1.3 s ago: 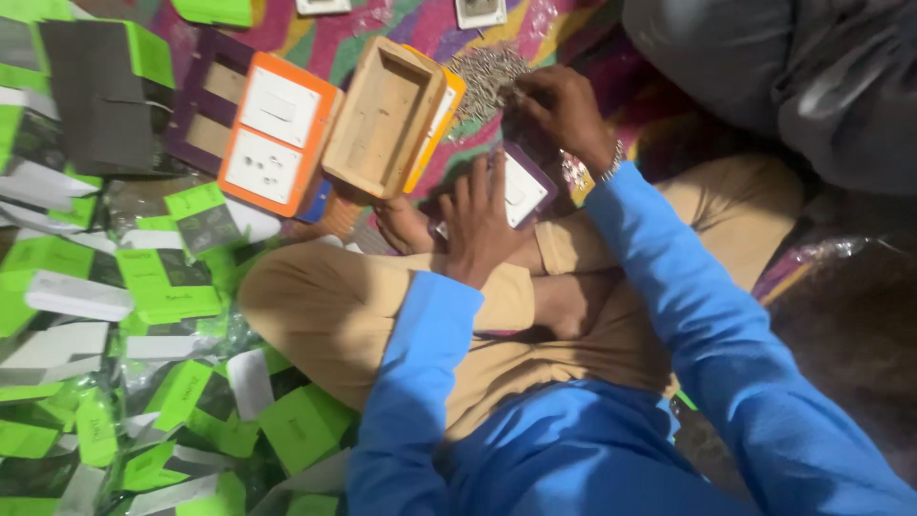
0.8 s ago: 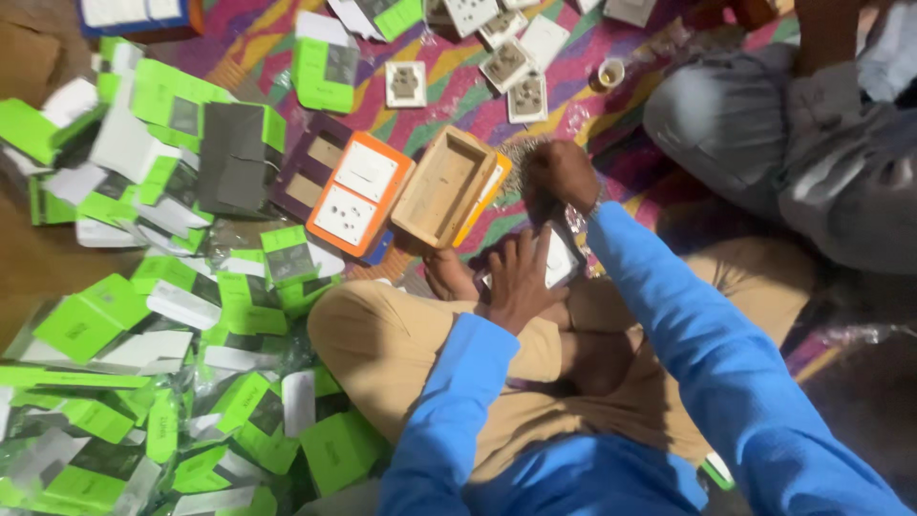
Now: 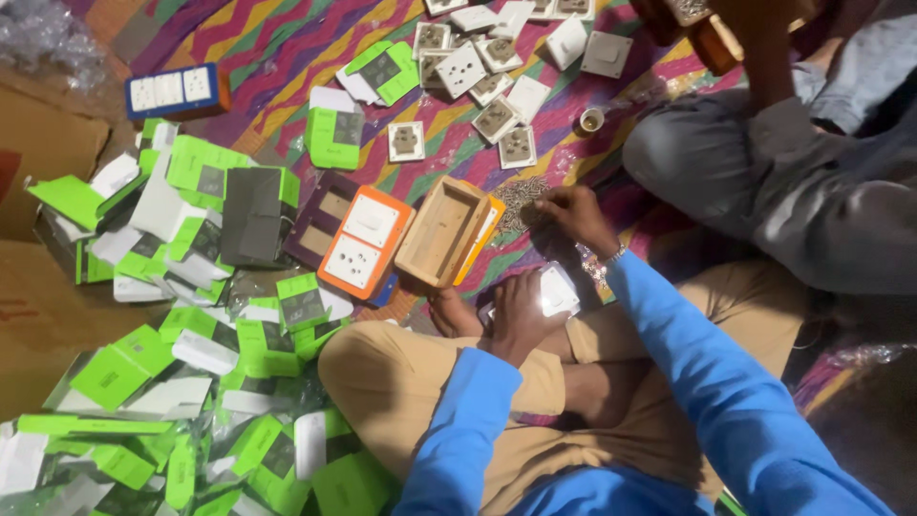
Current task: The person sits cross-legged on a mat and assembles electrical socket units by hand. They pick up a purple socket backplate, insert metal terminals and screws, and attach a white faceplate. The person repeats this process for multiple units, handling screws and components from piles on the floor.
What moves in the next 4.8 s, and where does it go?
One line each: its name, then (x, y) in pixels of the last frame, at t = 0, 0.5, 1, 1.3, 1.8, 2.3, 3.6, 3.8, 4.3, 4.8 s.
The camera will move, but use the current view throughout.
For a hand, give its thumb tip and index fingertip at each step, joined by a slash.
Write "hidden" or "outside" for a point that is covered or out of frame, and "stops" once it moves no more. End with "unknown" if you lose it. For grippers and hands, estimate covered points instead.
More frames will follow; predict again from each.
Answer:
small metal screw: hidden (598, 285) (583, 295) (581, 298) (585, 299) (580, 304) (575, 304) (574, 300) hidden hidden
right hand: (540, 203)/(541, 198) (611, 286)/(611, 281) (591, 294)/(590, 294) (589, 297)/(585, 298) (592, 297)/(586, 294) (586, 307)/(584, 302) (578, 306)/(581, 302) (581, 300)/(584, 294) (579, 228)/(583, 220) (559, 209)/(553, 200)

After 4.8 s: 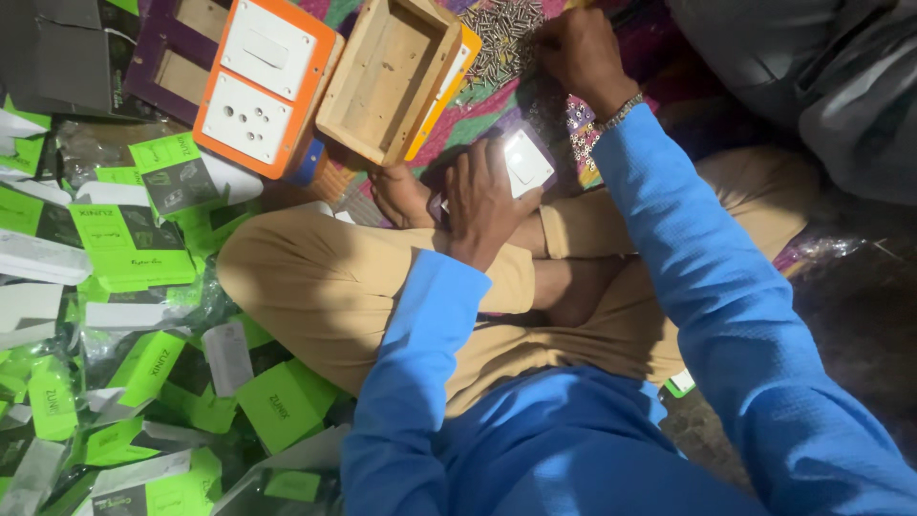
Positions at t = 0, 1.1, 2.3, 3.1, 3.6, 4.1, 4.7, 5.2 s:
purple plate with white switch and socket: (510, 169) (513, 180) (514, 181) (512, 179) (512, 181) (508, 184) (509, 160) (518, 201)
small metal screw: hidden (573, 171) (552, 186) (553, 185) (553, 189) (554, 188) hidden hidden
left hand: (536, 190)/(500, 140) (537, 198)/(510, 147) (541, 204)/(509, 150) (534, 197)/(507, 148) (535, 198)/(509, 149) (537, 227)/(533, 153) (518, 197)/(520, 146) (499, 200)/(492, 146)
right hand: (543, 48)/(536, 33) (578, 172)/(576, 166) (562, 193)/(564, 183) (562, 190)/(564, 170) (558, 193)/(556, 174) (557, 190)/(558, 172) (584, 146)/(583, 134) (551, 148)/(555, 147)

